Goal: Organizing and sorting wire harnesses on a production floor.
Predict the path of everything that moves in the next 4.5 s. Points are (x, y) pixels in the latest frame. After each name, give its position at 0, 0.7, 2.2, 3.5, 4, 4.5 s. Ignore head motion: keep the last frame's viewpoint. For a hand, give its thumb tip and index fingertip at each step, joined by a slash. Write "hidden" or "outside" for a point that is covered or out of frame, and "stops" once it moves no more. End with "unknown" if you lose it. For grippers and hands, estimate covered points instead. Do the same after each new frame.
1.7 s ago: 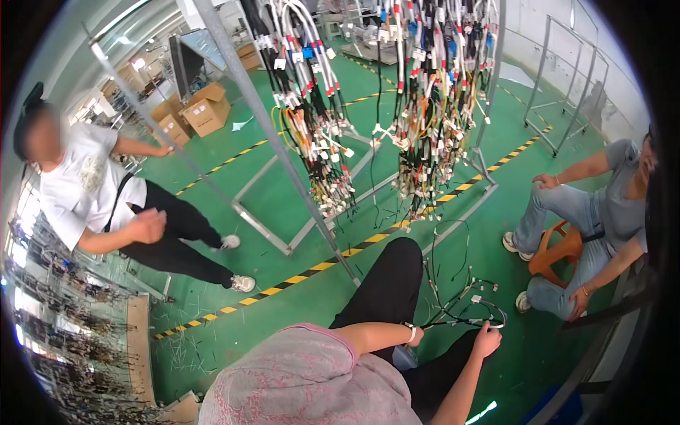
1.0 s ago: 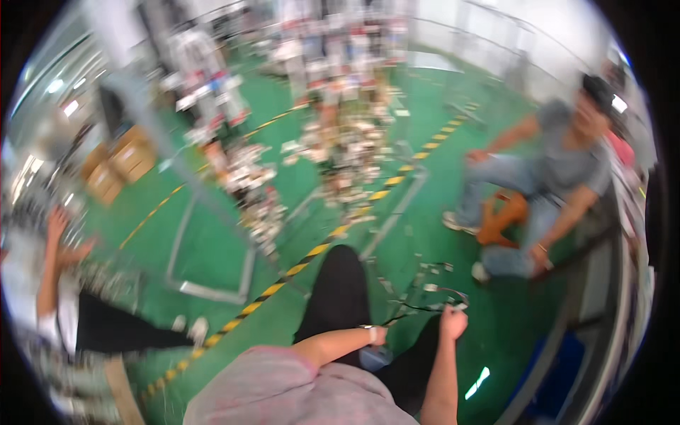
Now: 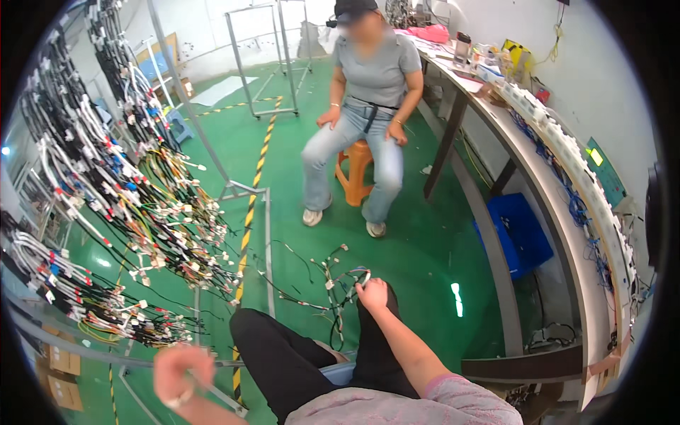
black wire harness with white connectors: (334, 293) (339, 294) (337, 299) (336, 306) stops
left hand: (199, 365)/(196, 355) (248, 314)/(234, 315) stops

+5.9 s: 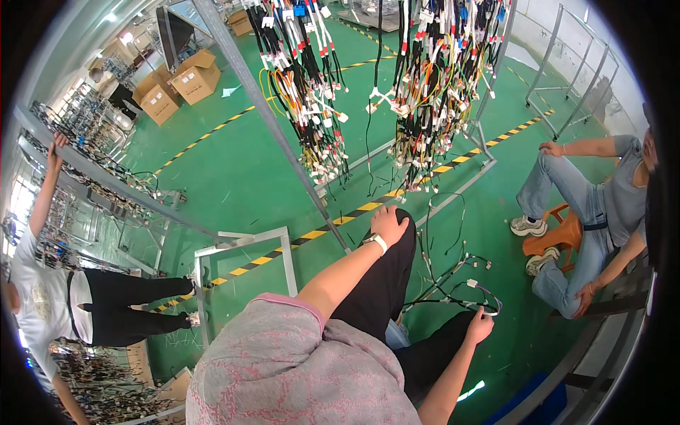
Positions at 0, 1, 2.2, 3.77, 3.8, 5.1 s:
left hand: (406, 219)/(393, 208) (406, 220)/(394, 208) (407, 220)/(395, 209) (407, 221)/(396, 209) (408, 221)/(396, 209) outside

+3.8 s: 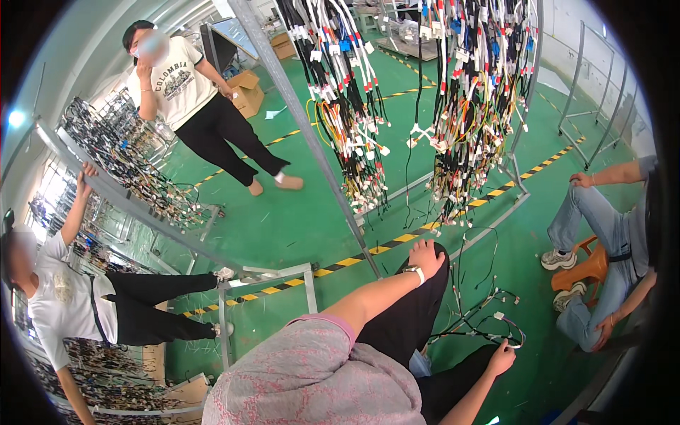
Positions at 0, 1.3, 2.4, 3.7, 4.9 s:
left hand: (441, 254)/(431, 242) outside outside outside outside

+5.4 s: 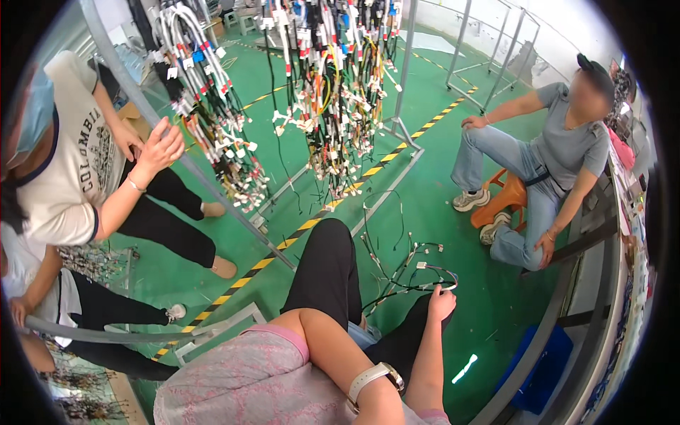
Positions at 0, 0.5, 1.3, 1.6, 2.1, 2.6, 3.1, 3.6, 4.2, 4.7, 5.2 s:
left hand: outside outside outside outside (343, 235)/(326, 219) stops

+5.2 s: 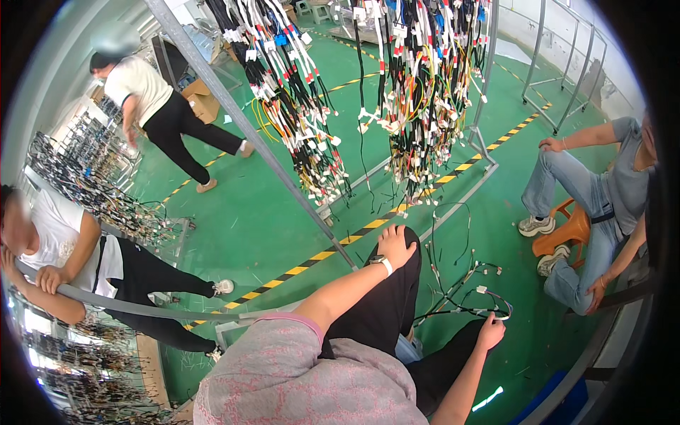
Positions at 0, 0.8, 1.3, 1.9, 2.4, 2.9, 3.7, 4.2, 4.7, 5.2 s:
left hand: (413, 243)/(401, 226) (413, 243)/(401, 226) (412, 243)/(401, 226) (413, 243)/(401, 226) (414, 242)/(402, 225) (412, 244)/(401, 227) (412, 243)/(400, 226) (402, 246)/(396, 226) (162, 42)/(151, 43) outside

